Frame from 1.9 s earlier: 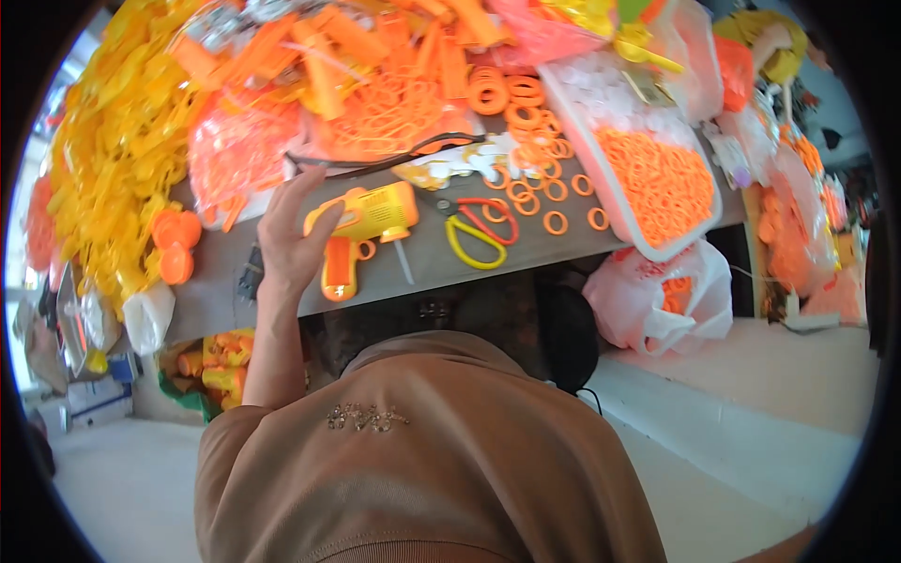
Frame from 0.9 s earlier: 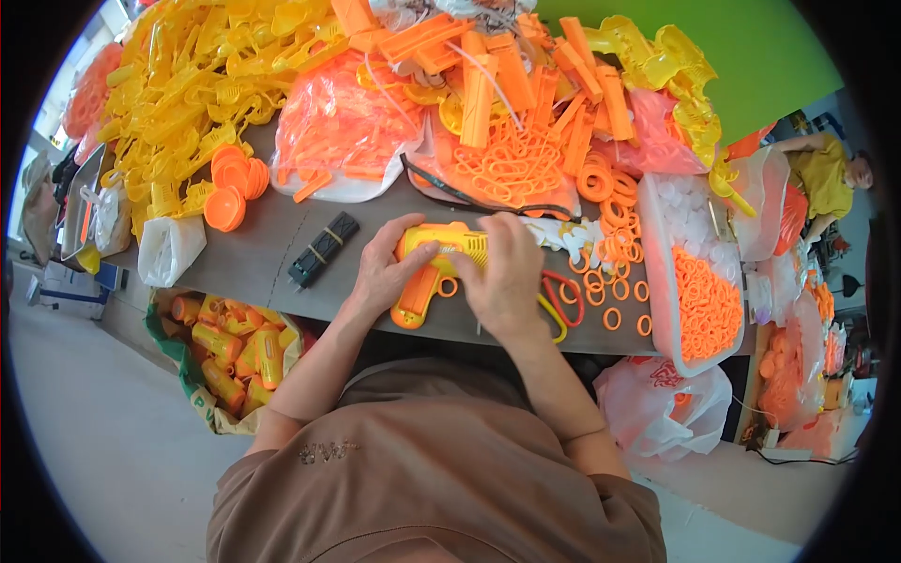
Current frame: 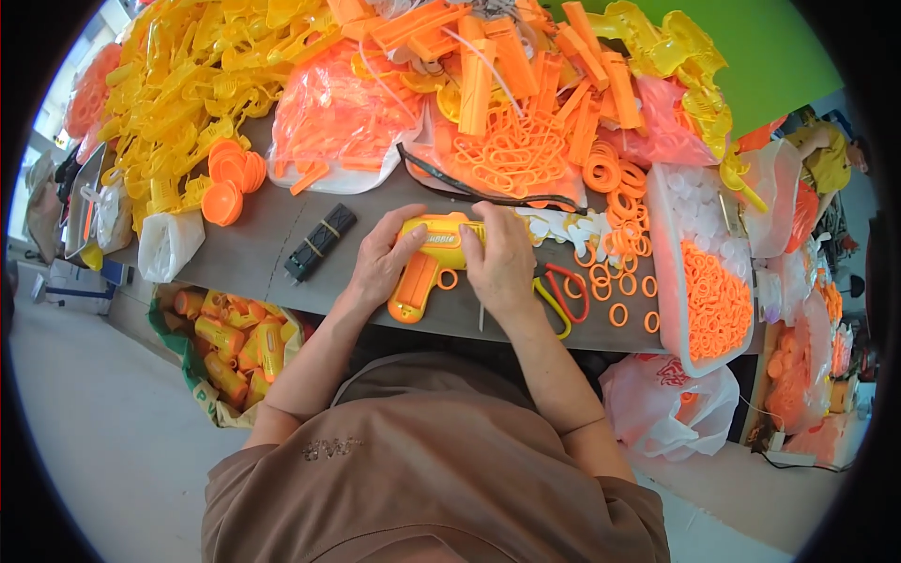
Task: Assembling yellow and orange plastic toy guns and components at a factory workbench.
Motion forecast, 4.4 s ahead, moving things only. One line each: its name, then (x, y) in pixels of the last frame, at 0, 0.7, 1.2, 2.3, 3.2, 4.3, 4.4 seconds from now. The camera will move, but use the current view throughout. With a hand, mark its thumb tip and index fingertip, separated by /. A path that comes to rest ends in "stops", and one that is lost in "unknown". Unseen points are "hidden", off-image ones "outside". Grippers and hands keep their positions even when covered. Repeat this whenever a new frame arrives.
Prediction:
yellow and orange toy bubble gun: (442, 248) (447, 250) (460, 265) (454, 259) (450, 257) (459, 262) (459, 261)
left hand: (420, 232)/(420, 213) (431, 263)/(419, 214) (358, 233)/(366, 211) (437, 278)/(433, 236) (431, 283)/(442, 254) (454, 289)/(456, 254) (457, 289)/(459, 254)
right hand: (468, 230)/(479, 212) (512, 239)/(514, 208) (386, 279)/(378, 230) (523, 171)/(523, 167) (472, 251)/(472, 247) (552, 245)/(544, 249) (546, 246)/(537, 251)

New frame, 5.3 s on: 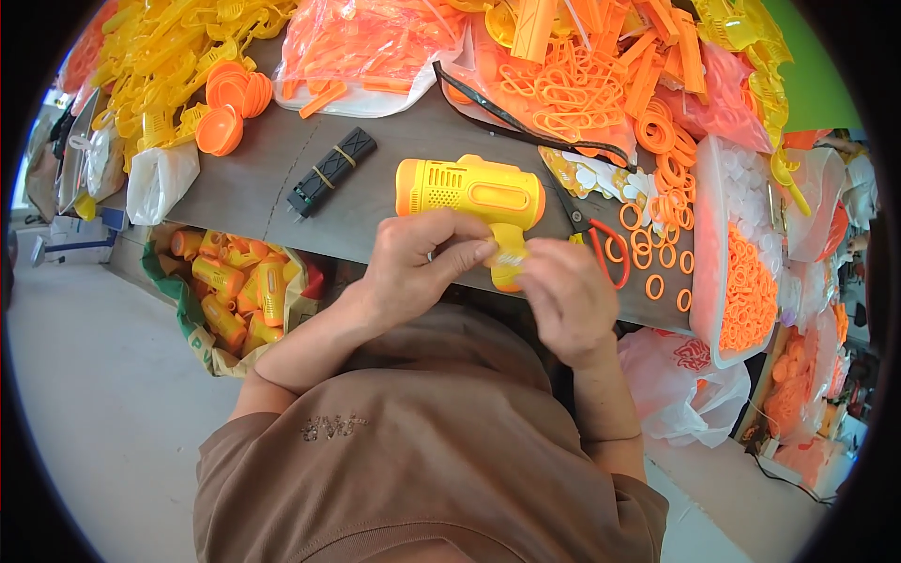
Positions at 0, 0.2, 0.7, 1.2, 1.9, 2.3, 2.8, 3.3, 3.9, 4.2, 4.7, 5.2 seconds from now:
yellow and orange toy bubble gun: (479, 197) (489, 201) (486, 201) (484, 201) (486, 201) (491, 203) (456, 277) (287, 305) (256, 276) (228, 260) hidden hidden
oval logo sticker: (507, 258) (570, 205) (506, 198) (504, 199) (501, 198) (506, 199) hidden hidden hidden hidden hidden hidden
left hand: (484, 246)/(480, 236) (458, 221)/(467, 191) (455, 227)/(476, 195) (456, 226)/(481, 198) (455, 227)/(482, 199) (461, 227)/(472, 158) (452, 321)/(468, 245) (275, 331)/(283, 289) (254, 247)/(244, 252) (208, 240)/(214, 237) (213, 193)/(207, 198) (223, 216)/(211, 215)
right hand: (527, 269)/(539, 251) (573, 217)/(590, 190) (520, 209)/(533, 158) (509, 211)/(527, 161) (526, 198)/(524, 179) (530, 196)/(535, 166) (476, 301)/(479, 220) (377, 323)/(351, 268) (424, 307)/(410, 277) (442, 296)/(434, 268) (434, 290)/(432, 264) (462, 275)/(464, 246)

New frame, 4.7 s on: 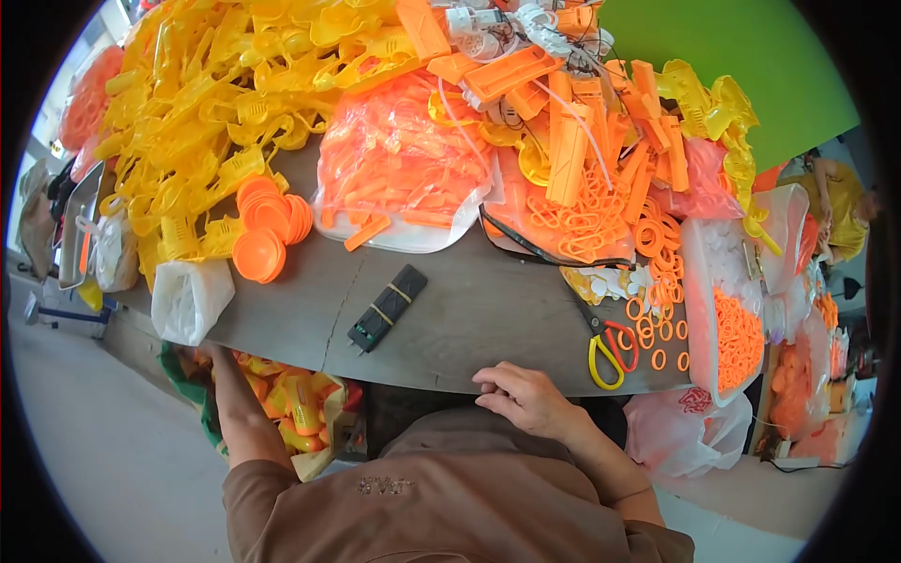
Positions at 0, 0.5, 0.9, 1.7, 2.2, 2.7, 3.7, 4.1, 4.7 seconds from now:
yellow toy gun shell half: hidden hidden hidden (736, 125) (512, 300) (520, 307) stops
white motor unit with wires and tube: (538, 28) (538, 28) (538, 28) (538, 28) (538, 28) (526, 23) (598, 51) (638, 20) (723, 6)
orange battery holder: hidden hidden hidden hidden hidden hidden hidden (590, 116) (607, 133)
left hand: (223, 295)/(215, 297) (237, 321)/(223, 317) (226, 329)/(209, 325) (455, 368)/(446, 335) (484, 334)/(486, 304) (498, 301)/(499, 264) (613, 56)/(609, 58) (650, 45)/(642, 33) outside
right hand: (484, 401)/(481, 380) (510, 388)/(509, 363) (662, 239)/(667, 222) (718, 193)/(719, 189) (481, 382)/(485, 369) (526, 47)/(537, 22) (660, 101)/(652, 82) (633, 72)/(625, 51) (733, 41)/(678, 45)

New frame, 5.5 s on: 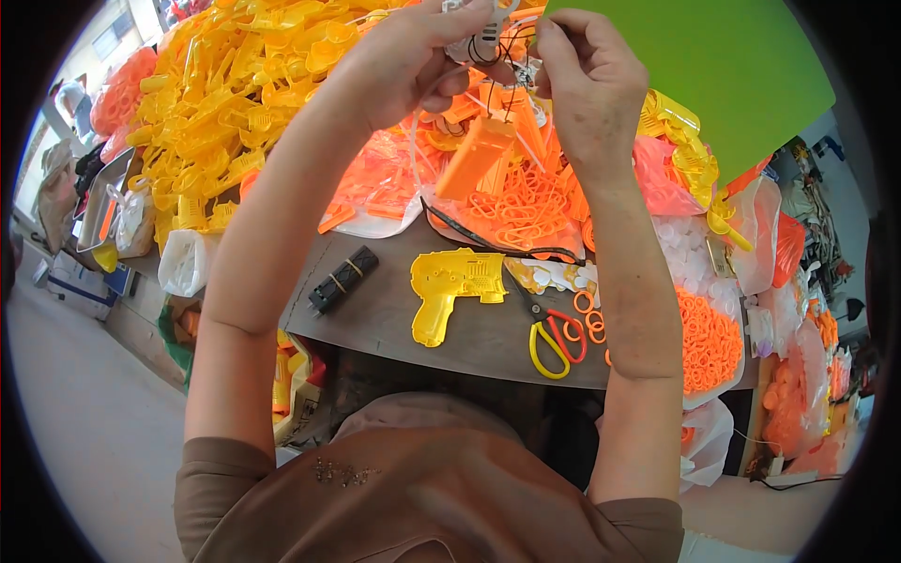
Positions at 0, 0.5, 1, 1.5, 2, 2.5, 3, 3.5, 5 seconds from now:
yellow toy gun shell half: (450, 283) (450, 283) (450, 283) (450, 283) (439, 303) (440, 309) (438, 317) (439, 316) (448, 291)
white motor unit with wires and tube: (476, 31) (500, 90) (503, 180) (502, 248) (481, 240) (478, 236) (485, 245) (494, 253) (502, 270)
orange battery holder: (474, 158) (463, 190) (450, 170) (480, 214) stops
left hand: (480, 14)/(498, 30) (474, 80)/(483, 84) (486, 102)/(499, 85) (492, 265)/(502, 232) (481, 255)/(484, 242) (476, 248)/(480, 243) (484, 257)/(481, 260) (489, 271)/(486, 251) (474, 310)/(469, 269)
right hand: (545, 33)/(538, 28) (514, 132)/(497, 122) (495, 131)/(496, 129) (481, 277)/(481, 276) (476, 278)/(478, 281) (477, 281)/(481, 283) (472, 286)/(479, 282) (476, 289)/(482, 275) (499, 267)/(512, 245)

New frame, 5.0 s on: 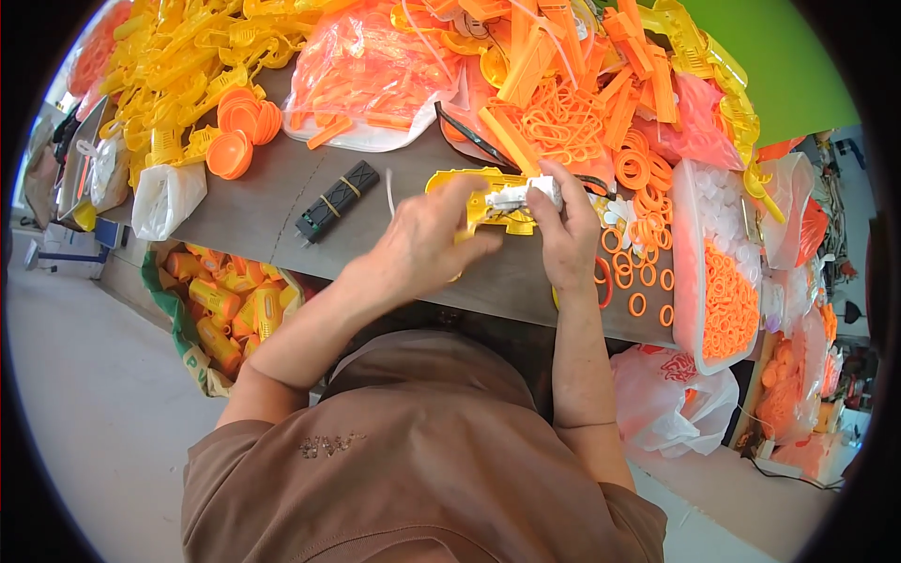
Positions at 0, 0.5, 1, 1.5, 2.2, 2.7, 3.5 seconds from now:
white motor unit with wires and tube: (527, 197) (528, 219) (541, 225) (525, 207) (519, 211) (511, 213) (508, 212)
orange battery holder: (508, 138) (525, 164) (445, 116) (439, 205) (457, 201) (448, 201) hidden
left hand: (493, 244)/(489, 193) (508, 170)/(518, 162) (495, 167)/(498, 160) (446, 222)/(465, 180) (457, 215)/(466, 188) (450, 212)/(453, 184) (446, 210)/(451, 195)
right hand: (525, 193)/(539, 169) (542, 222)/(548, 188) (567, 233)/(567, 197) (545, 206)/(546, 190) (542, 213)/(542, 195) (530, 215)/(535, 197) (535, 214)/(529, 200)

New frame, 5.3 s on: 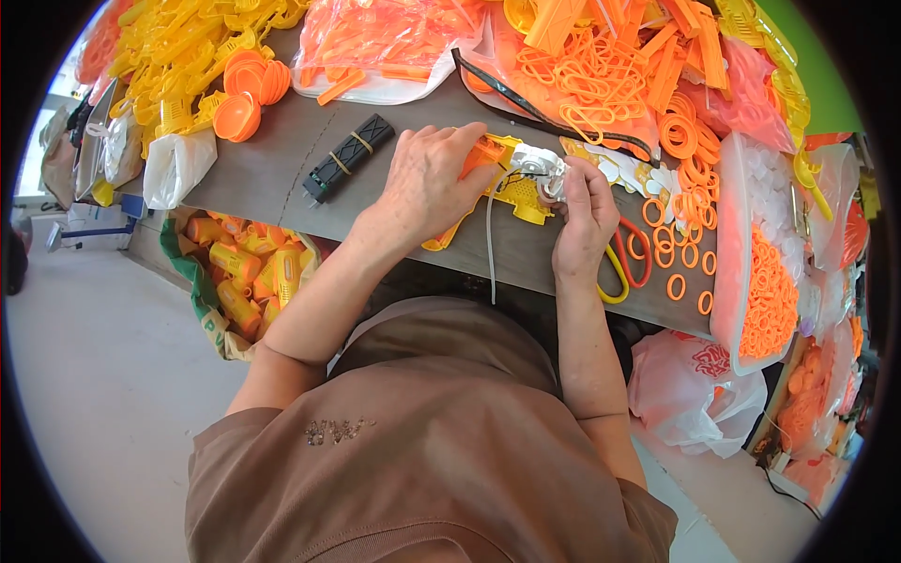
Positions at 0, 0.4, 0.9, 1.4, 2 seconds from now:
yellow toy gun shell half: (493, 176) (494, 173) (493, 178) (470, 197) (476, 202)
white motor unit with wires and tube: (539, 167) (536, 168) (536, 160) (524, 176) (513, 167)
orange battery holder: (467, 176) (467, 185) (466, 181) (426, 238) (426, 238)
left hand: (488, 168)/(478, 131) (467, 170)/(476, 130) (488, 172)/(490, 139) (499, 169)/(489, 153) (491, 193)/(491, 187)
right hand: (577, 172)/(563, 160) (574, 173)/(562, 160) (576, 155)/(555, 152) (520, 160)/(517, 145) (513, 153)/(511, 142)

